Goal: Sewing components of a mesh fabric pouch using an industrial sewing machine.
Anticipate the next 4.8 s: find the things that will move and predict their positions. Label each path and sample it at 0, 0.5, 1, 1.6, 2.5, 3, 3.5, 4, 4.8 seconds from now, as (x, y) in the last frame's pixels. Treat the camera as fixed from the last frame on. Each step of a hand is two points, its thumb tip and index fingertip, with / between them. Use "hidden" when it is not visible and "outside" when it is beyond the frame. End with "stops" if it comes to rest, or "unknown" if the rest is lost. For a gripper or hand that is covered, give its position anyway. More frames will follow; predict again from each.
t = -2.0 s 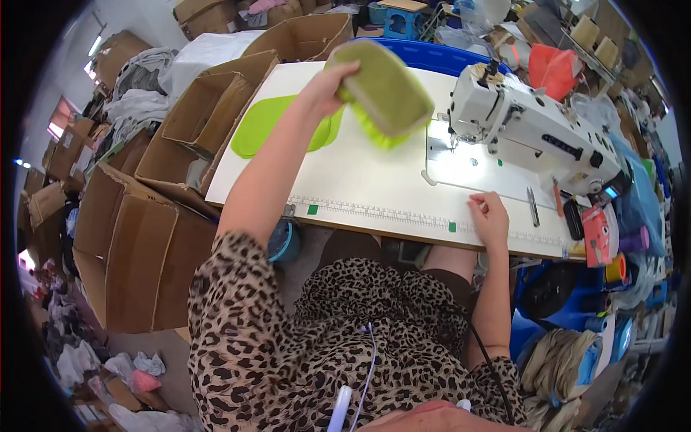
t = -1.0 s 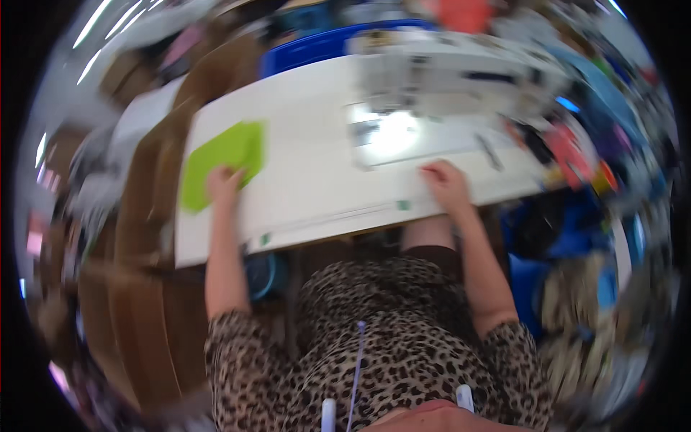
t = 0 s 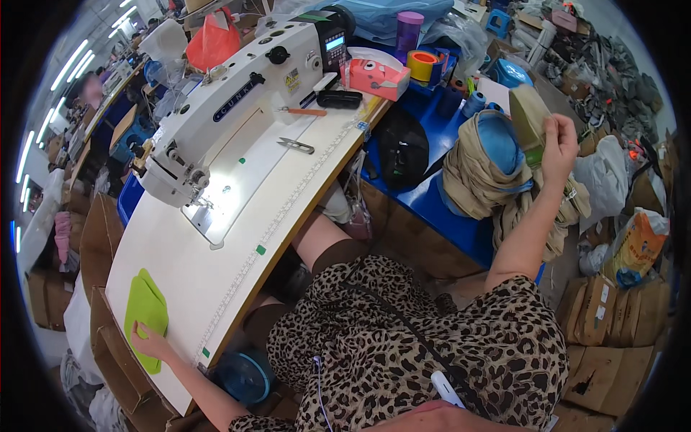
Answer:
olive and lime mesh zip pouch: (531, 124) (278, 263) (246, 293) (258, 295) (258, 292) (256, 302) (270, 281) (286, 289) (288, 294)
left hand: (138, 324)/(133, 324) (290, 278)/(262, 242) (210, 339)/(205, 310) (209, 333)/(214, 310) (219, 334)/(218, 312) unknown
right hand: (540, 118)/(538, 117) (258, 263)/(247, 251) (290, 227)/(273, 240) (283, 230)/(272, 230) (289, 221)/(273, 221) (289, 234)/(270, 233) (302, 216)/(289, 208) (306, 209)/(291, 200) (282, 282)/(271, 270)

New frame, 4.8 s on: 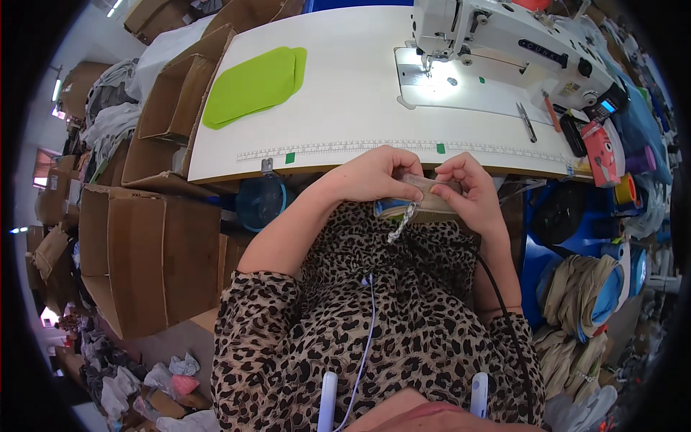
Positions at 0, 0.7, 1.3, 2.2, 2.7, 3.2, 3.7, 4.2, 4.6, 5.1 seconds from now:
olive and lime mesh zip pouch: (423, 201) (419, 204) (411, 199) (415, 211) (410, 208) (410, 215) (410, 226) (412, 214) (401, 213) (353, 159)
lime green mesh panel: (250, 86) (250, 86) (250, 86) (250, 86) (245, 90) (351, 113) (381, 121) stops
left hand: (416, 201)/(416, 188) (411, 194)/(416, 183) (405, 191)/(403, 180) (408, 205)/(403, 198) (274, 94)/(260, 93) (381, 144)/(376, 130) (407, 164)/(411, 138) (407, 205)/(403, 201) (394, 200)/(392, 202) (400, 122)/(393, 122)
right hand: (434, 190)/(438, 172) (425, 192)/(426, 177) (421, 194)/(424, 187) (418, 208)/(421, 202) (419, 207)/(421, 203) (422, 220)/(423, 215) (419, 230)/(418, 226) (421, 206)/(423, 203) (410, 206)/(410, 204) (418, 170)/(408, 153)

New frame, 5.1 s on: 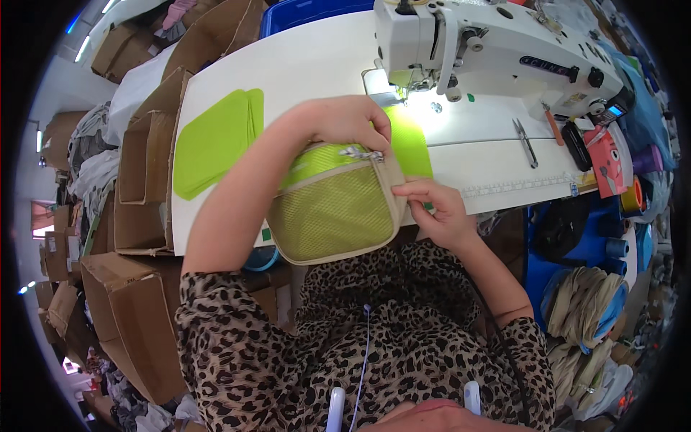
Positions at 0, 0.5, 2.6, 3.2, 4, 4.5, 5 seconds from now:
olive and lime mesh zip pouch: (335, 205) (331, 198) (341, 170) stops
lime green mesh panel: (408, 146) (408, 146) (390, 180) (390, 180) (384, 185) (390, 181) (379, 186)
left hand: (380, 155)/(373, 152) (375, 143)/(365, 140) (384, 129)/(391, 102) (394, 122)/(404, 97) (399, 126)/(395, 107) (398, 124)/(405, 102) (389, 126)/(398, 106)
right hand: (404, 207)/(391, 194) (391, 185)/(388, 175) (400, 175)/(392, 157) (406, 186)/(392, 155) (409, 192)/(394, 157) (411, 200)/(396, 160) (410, 176)/(397, 159)

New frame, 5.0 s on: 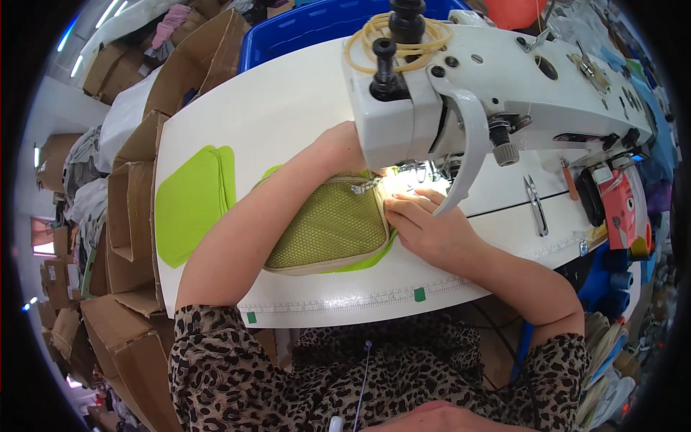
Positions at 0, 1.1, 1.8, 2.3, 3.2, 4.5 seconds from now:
olive and lime mesh zip pouch: (329, 225) (329, 225) (327, 226) (329, 222) (337, 214) (339, 210)
lime green mesh panel: (369, 259) (364, 263) (361, 265) (364, 262) (367, 254) (365, 246)
left hand: (384, 172)/(394, 146) (381, 163)/(376, 136) (385, 162)/(399, 134) (390, 152)/(390, 130) (393, 149)/(394, 113) (395, 131)/(400, 103)
right hand: (406, 233)/(392, 215) (403, 233)/(392, 219) (403, 234)/(392, 220) (404, 228)/(395, 215) (413, 220)/(402, 211) (410, 209)/(401, 197)

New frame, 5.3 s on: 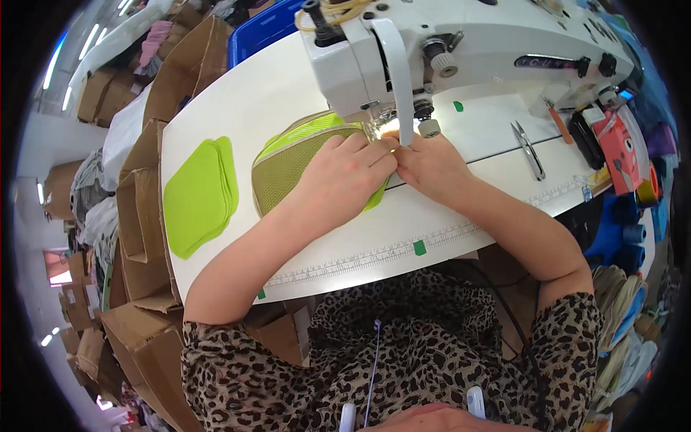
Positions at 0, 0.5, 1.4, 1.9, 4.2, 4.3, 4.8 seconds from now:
lime green mesh panel: (374, 199) (352, 206) (375, 188) (381, 186) (392, 203) stops
left hand: (370, 177)/(384, 166) (347, 141)/(344, 121) (367, 162)/(377, 146) (363, 162)/(375, 149) (367, 197)/(381, 176) stops
right hand: (393, 167)/(389, 159) (395, 167)/(389, 161) (379, 154)/(383, 134) (387, 152)/(389, 142) (409, 197)/(404, 192) (409, 197)/(403, 191) (410, 189)/(404, 185)

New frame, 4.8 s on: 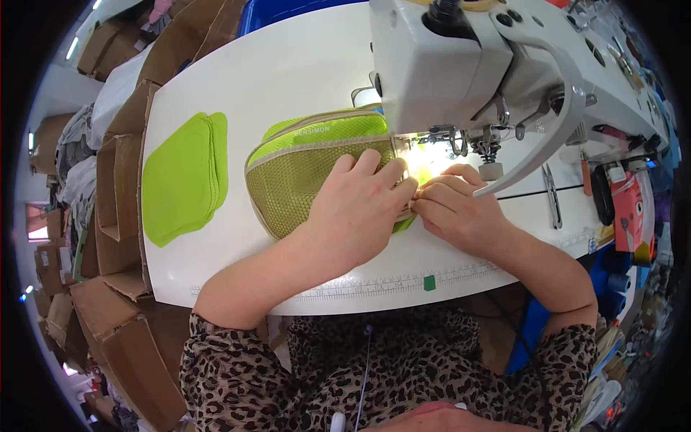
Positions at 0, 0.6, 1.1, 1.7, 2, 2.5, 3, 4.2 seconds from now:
olive and lime mesh zip pouch: (311, 173) (312, 164) (314, 159) (314, 166) (314, 165) (311, 166) (313, 164) (303, 143)
lime green mesh panel: (403, 222) (402, 203) (401, 204) (410, 205) (413, 205) (415, 202) (416, 203) (403, 178)
left hand: (380, 211)/(405, 189) (385, 188)/(402, 172) (385, 196)/(399, 187) (391, 202)/(409, 190) (391, 202)/(410, 189) (396, 200)/(404, 189) (399, 200)/(402, 193) (387, 170)/(396, 160)
right hand: (427, 211)/(424, 206) (426, 195)/(429, 192) (425, 196)/(421, 189) (441, 207)/(438, 206) (441, 203)/(435, 200) (438, 203)/(429, 195) (444, 205)/(430, 195) (432, 183)/(425, 173)

